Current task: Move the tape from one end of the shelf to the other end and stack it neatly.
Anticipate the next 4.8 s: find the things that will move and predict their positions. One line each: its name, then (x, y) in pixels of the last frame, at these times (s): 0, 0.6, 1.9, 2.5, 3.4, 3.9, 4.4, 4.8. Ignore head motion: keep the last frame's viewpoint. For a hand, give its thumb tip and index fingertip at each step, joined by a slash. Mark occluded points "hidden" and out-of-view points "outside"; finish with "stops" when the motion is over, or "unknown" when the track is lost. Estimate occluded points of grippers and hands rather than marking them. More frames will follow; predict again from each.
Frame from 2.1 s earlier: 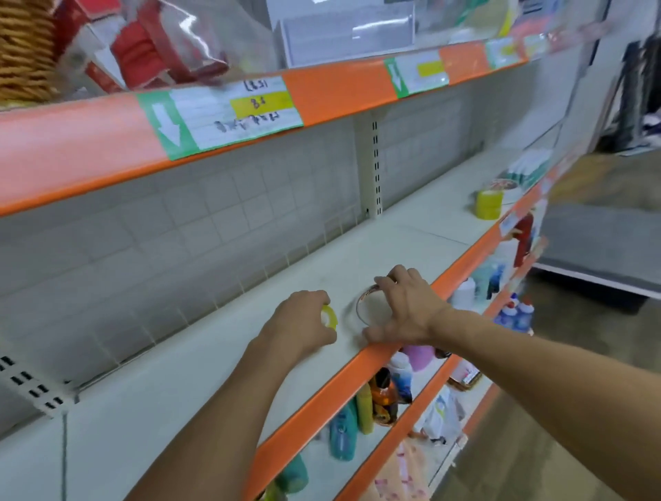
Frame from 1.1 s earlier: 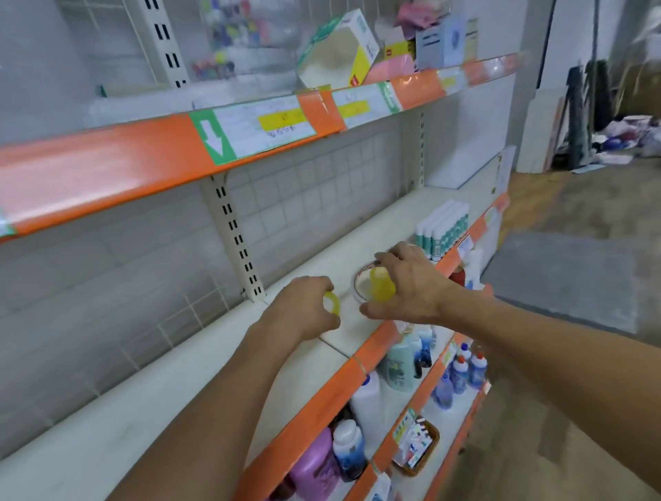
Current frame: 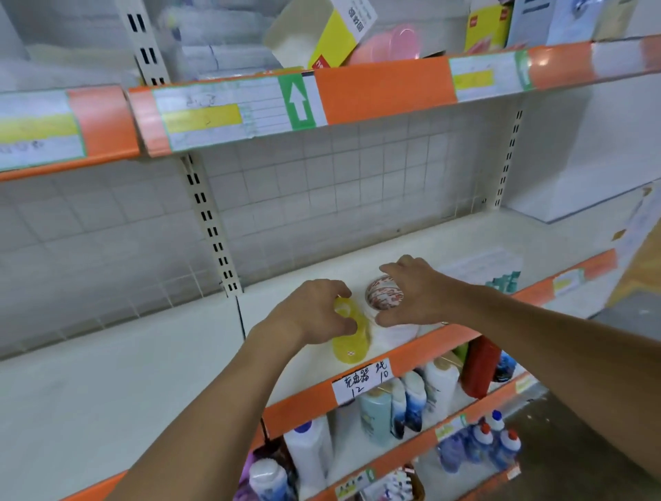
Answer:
small yellow tape roll: (344, 308) (349, 315) (356, 317) (355, 316) (354, 318) stops
white tape roll with red-printed core: (384, 293) (386, 298) (383, 299) (382, 301) (387, 303) (391, 302) (392, 302) (399, 303)
left hand: (354, 322)/(349, 288) (361, 328)/(353, 293) (373, 334)/(358, 288) (372, 335)/(356, 291) (372, 341)/(356, 291) (364, 339)/(349, 284) (365, 342)/(346, 286) (354, 336)/(322, 280)
right hand: (374, 318)/(381, 262) (376, 321)/(381, 269) (371, 328)/(374, 275) (370, 330)/(360, 282) (384, 346)/(363, 282) (406, 339)/(367, 281) (405, 341)/(370, 280) (367, 293)/(353, 260)

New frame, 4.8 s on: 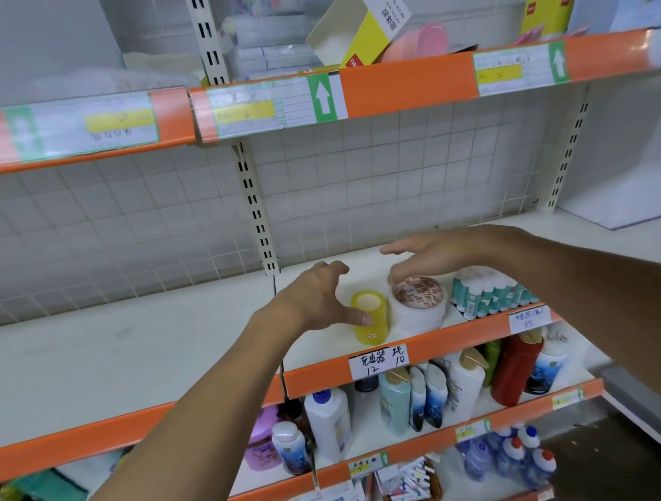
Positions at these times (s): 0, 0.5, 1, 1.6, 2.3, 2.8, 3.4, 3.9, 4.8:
left hand: (370, 316)/(347, 264) (253, 330)/(223, 311) (109, 379)/(76, 363) outside outside outside outside outside outside
right hand: (386, 279)/(378, 249) (246, 300)/(258, 277) (110, 364)/(130, 327) outside outside outside outside outside outside

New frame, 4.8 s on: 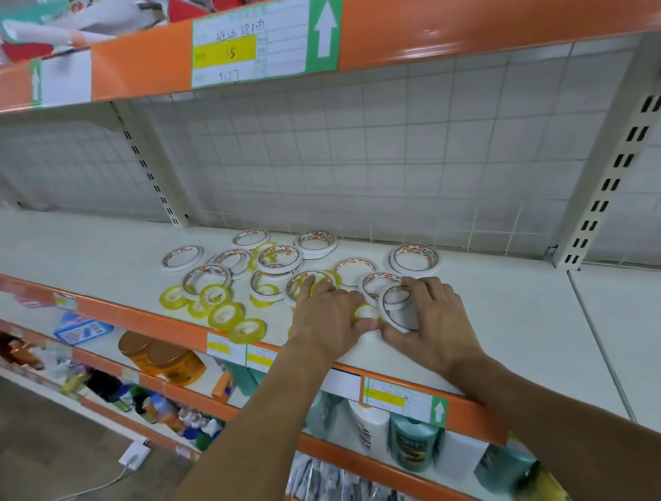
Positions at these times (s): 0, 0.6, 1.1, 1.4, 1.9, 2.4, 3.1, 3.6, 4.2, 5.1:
small yellow tape roll: (366, 314) (370, 312) (377, 309) (374, 307) (370, 303) (442, 298) outside outside outside hidden
white tape roll with red-printed core: (401, 308) (409, 301) (419, 296) (416, 296) (416, 301) (494, 326) outside outside outside hidden
left hand: (378, 316)/(360, 300) (390, 316)/(352, 293) (371, 307)/(383, 283) (393, 309)/(378, 300) (380, 317)/(360, 285) (443, 310)/(438, 271) outside outside outside unknown
right hand: (381, 325)/(404, 282) (389, 314)/(415, 279) (393, 306)/(428, 267) (390, 312)/(424, 271) (393, 327)/(417, 269) (480, 359)/(485, 298) outside outside outside unknown

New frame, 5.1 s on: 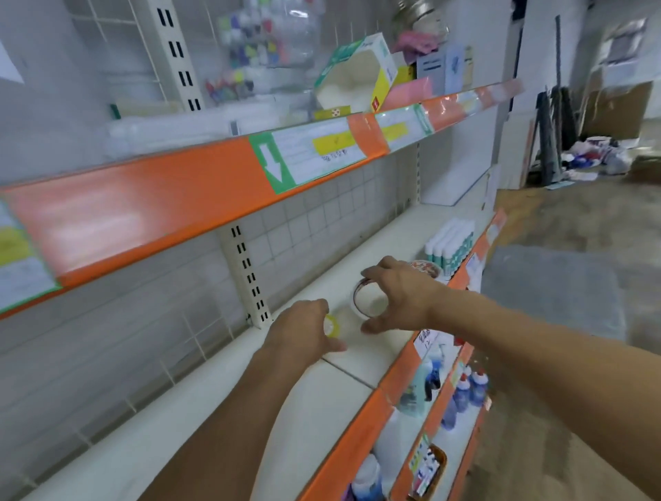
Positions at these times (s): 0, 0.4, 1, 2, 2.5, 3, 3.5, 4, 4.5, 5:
small yellow tape roll: (329, 326) (380, 285) (407, 278) (408, 281) (409, 283) (412, 280) (415, 279) (415, 279) hidden hidden
white tape roll with red-printed core: (371, 296) (420, 260) (422, 260) (418, 268) (417, 269) (417, 269) (417, 268) (420, 266) (420, 266) hidden
left hand: (348, 345)/(324, 318) (403, 299)/(376, 275) (428, 288)/(392, 275) (426, 294)/(395, 276) (425, 299)/(394, 276) (437, 286)/(391, 268) (436, 288)/(389, 263) (416, 304)/(366, 276) (309, 444)/(256, 436) outside
right hand: (360, 330)/(363, 270) (414, 284)/(410, 238) (432, 275)/(403, 243) (427, 285)/(394, 256) (425, 287)/(395, 256) (424, 286)/(396, 258) (425, 285)/(398, 259) (434, 254)/(400, 229) (342, 383)/(299, 359) outside

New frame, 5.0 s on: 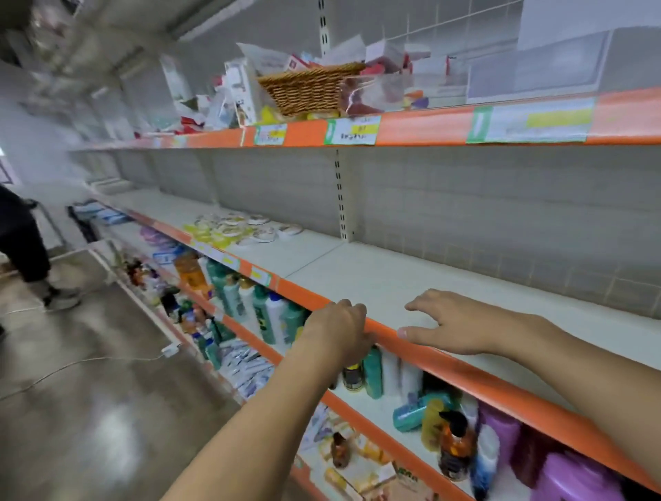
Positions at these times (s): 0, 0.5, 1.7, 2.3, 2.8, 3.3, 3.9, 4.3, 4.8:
small yellow tape roll: hidden hidden (207, 232) (219, 234) (227, 235) (224, 235) (221, 231) (235, 228) (266, 234)
white tape roll with red-printed core: hidden hidden (264, 236) (264, 236) (265, 238) (266, 243) (266, 244) (279, 247) (308, 258)
left hand: (374, 332)/(358, 313) (288, 297)/(276, 294) (218, 242)/(215, 242) (229, 240)/(226, 237) (237, 240)/(235, 232) (235, 241)/(233, 234) (229, 240)/(232, 230) (241, 236)/(249, 224) (271, 245)/(282, 234)
right hand: (397, 329)/(402, 301) (303, 307)/(309, 293) (231, 244)/(245, 234) (239, 232)/(262, 224) (243, 232)/(256, 236) (245, 241)/(265, 227) (239, 242)/(266, 231) (251, 245)/(277, 236) (276, 255)/(307, 243)

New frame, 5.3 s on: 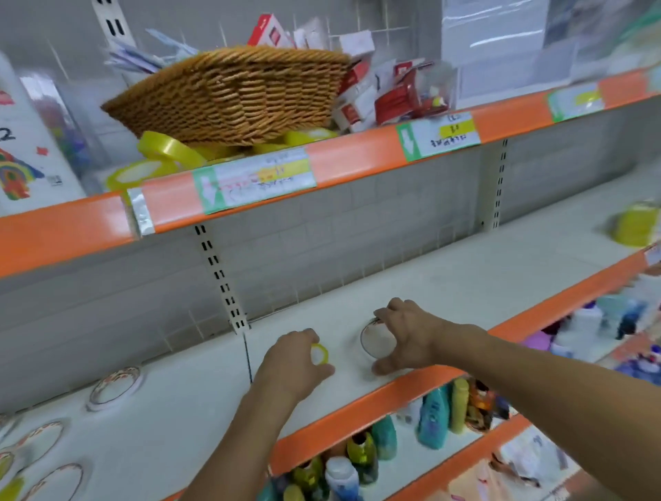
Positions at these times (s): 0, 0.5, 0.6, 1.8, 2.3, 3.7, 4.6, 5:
small yellow tape roll: (318, 354) (447, 314) (467, 306) (631, 213) outside stops
white tape roll with red-printed core: (378, 340) (493, 308) (510, 302) outside outside (637, 209) (635, 209) (632, 210)
left hand: (334, 362)/(320, 335) (462, 325)/(439, 301) (480, 317)/(457, 293) (643, 226)/(619, 211) outside/(640, 194) outside/(637, 197) stops
right hand: (368, 369)/(372, 311) (493, 327)/(495, 281) (511, 323)/(513, 276) outside outside outside/(635, 190) outside/(635, 191) outside/(637, 197)

